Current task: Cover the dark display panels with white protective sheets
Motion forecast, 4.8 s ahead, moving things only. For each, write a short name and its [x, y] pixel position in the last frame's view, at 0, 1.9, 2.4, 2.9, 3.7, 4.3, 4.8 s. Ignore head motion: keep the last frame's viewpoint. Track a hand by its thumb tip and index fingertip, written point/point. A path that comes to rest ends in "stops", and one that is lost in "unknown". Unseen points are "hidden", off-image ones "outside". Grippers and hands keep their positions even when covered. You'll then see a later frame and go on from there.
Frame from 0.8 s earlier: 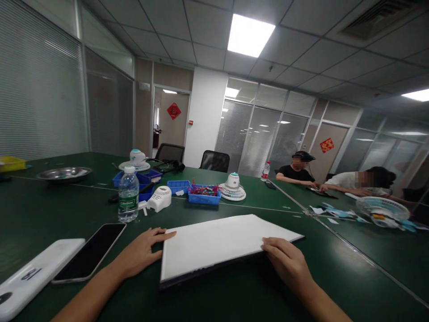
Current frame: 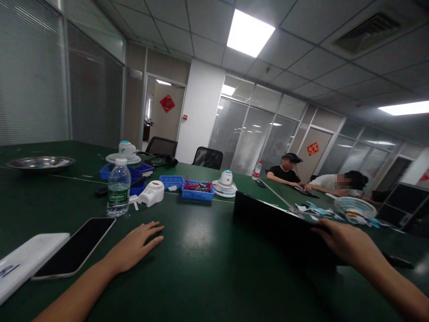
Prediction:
dark display panel: [285, 230] [263, 244] [200, 265] [200, 257] stops
opaque white sheet: hidden [290, 214] [290, 214] [290, 214] [290, 214] [290, 214] [299, 231]
translucent film sheet: hidden [270, 221] [270, 221] [305, 245] [220, 250] [214, 250] [214, 250]
left hand: [161, 237]/[163, 226] [160, 231]/[163, 228] [151, 217]/[154, 221] [161, 235]/[162, 226] [167, 241]/[167, 223] [160, 237]/[165, 226] [162, 236]/[166, 226]
right hand: [316, 231]/[316, 228] [313, 250]/[303, 241] [237, 308]/[232, 291] [273, 236]/[274, 232] [224, 295]/[215, 270] [290, 237]/[294, 232] [284, 237]/[291, 234]

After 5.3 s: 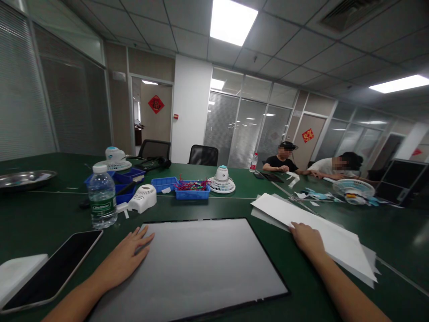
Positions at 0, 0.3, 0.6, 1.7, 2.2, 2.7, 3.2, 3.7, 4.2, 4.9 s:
dark display panel: [194, 263] [194, 263] [194, 263] [194, 263] [194, 263] [194, 263] [194, 263] [194, 263] [194, 263] [196, 306]
opaque white sheet: [308, 228] [311, 229] [313, 229] [312, 235] [197, 263] [192, 264] [192, 264] [192, 264] [192, 264] [195, 260]
translucent film sheet: [308, 238] [308, 237] [254, 234] [196, 265] hidden hidden hidden hidden hidden hidden
translucent film sheet: hidden hidden hidden [350, 250] [350, 250] [309, 232] [275, 242] [204, 262] [190, 262] [194, 260]
left hand: [150, 246]/[154, 233] [149, 246]/[154, 233] [148, 240]/[150, 227] [145, 250]/[152, 235] [148, 243]/[149, 229] [136, 254]/[149, 233] [146, 241]/[151, 233] [141, 250]/[148, 230] [146, 248]/[149, 232] unknown
right hand: [293, 229]/[293, 227] [288, 226]/[288, 229] [243, 249]/[237, 248] [281, 224]/[282, 227] [205, 311]/[212, 300] [273, 229]/[276, 221] [250, 236]/[251, 240] outside/[193, 298] [202, 316]/[183, 305] [207, 313]/[203, 298]

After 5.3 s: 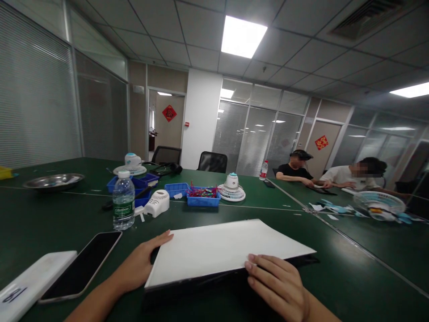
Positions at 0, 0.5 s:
right hand: [260, 291]/[248, 284] [257, 269]/[250, 267]

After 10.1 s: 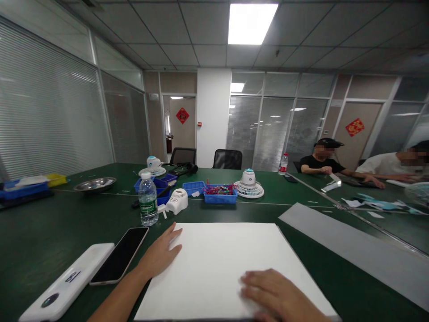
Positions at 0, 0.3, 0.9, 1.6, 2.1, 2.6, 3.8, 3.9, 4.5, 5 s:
dark display panel: [234, 318] [234, 318] [234, 318] [234, 318] [226, 314] [240, 279] [340, 245] [351, 246] [305, 277] [236, 273]
opaque white sheet: [228, 267] [228, 267] [228, 267] [228, 267] [227, 264] [240, 244] hidden hidden [354, 229] [354, 229]
translucent film sheet: [352, 248] [371, 251] [287, 261] [230, 268] [229, 266] [239, 245] hidden hidden hidden hidden
left hand: [179, 245]/[181, 230] [182, 244]/[183, 232] [182, 238]/[183, 232] [173, 245]/[182, 231] [181, 241]/[182, 231] [182, 250]/[190, 232] [183, 244]/[181, 219] [183, 244]/[181, 219] [181, 234]/[182, 224] [189, 250]/[193, 237]
right hand: [262, 305]/[246, 282] [318, 240]/[320, 227] [265, 279]/[266, 281] outside/[241, 297] outside/[243, 311] [300, 286]/[280, 279] [380, 232]/[373, 225] [381, 228]/[376, 224] [356, 319]/[325, 282] [305, 248]/[302, 232]

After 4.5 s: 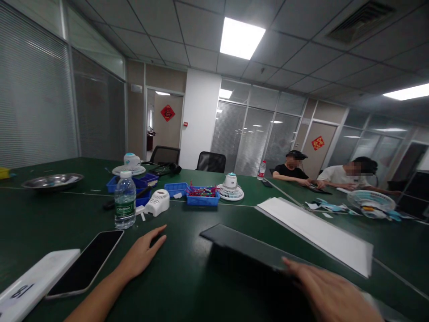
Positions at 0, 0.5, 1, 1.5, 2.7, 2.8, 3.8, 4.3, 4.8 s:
dark display panel: [275, 259] [224, 260] stops
translucent film sheet: [314, 230] [314, 230] [314, 226] [316, 226] [200, 259] [199, 256] [208, 257] [208, 257] hidden
translucent film sheet: hidden hidden hidden hidden hidden hidden [330, 255] [270, 242] [215, 259]
left hand: [164, 236]/[165, 226] [172, 252]/[176, 239] [165, 242]/[168, 237] [161, 243]/[164, 237] [156, 228]/[160, 228] [154, 226]/[160, 229] [163, 246]/[165, 234] [164, 240]/[165, 234] [163, 248]/[164, 231]
right hand: [307, 292]/[288, 268] [276, 244]/[274, 231] [309, 239]/[318, 237] [312, 245]/[307, 237] [227, 308]/[218, 290] [228, 308]/[218, 290] [300, 240]/[310, 233] [266, 249]/[264, 251] [240, 276]/[232, 258]

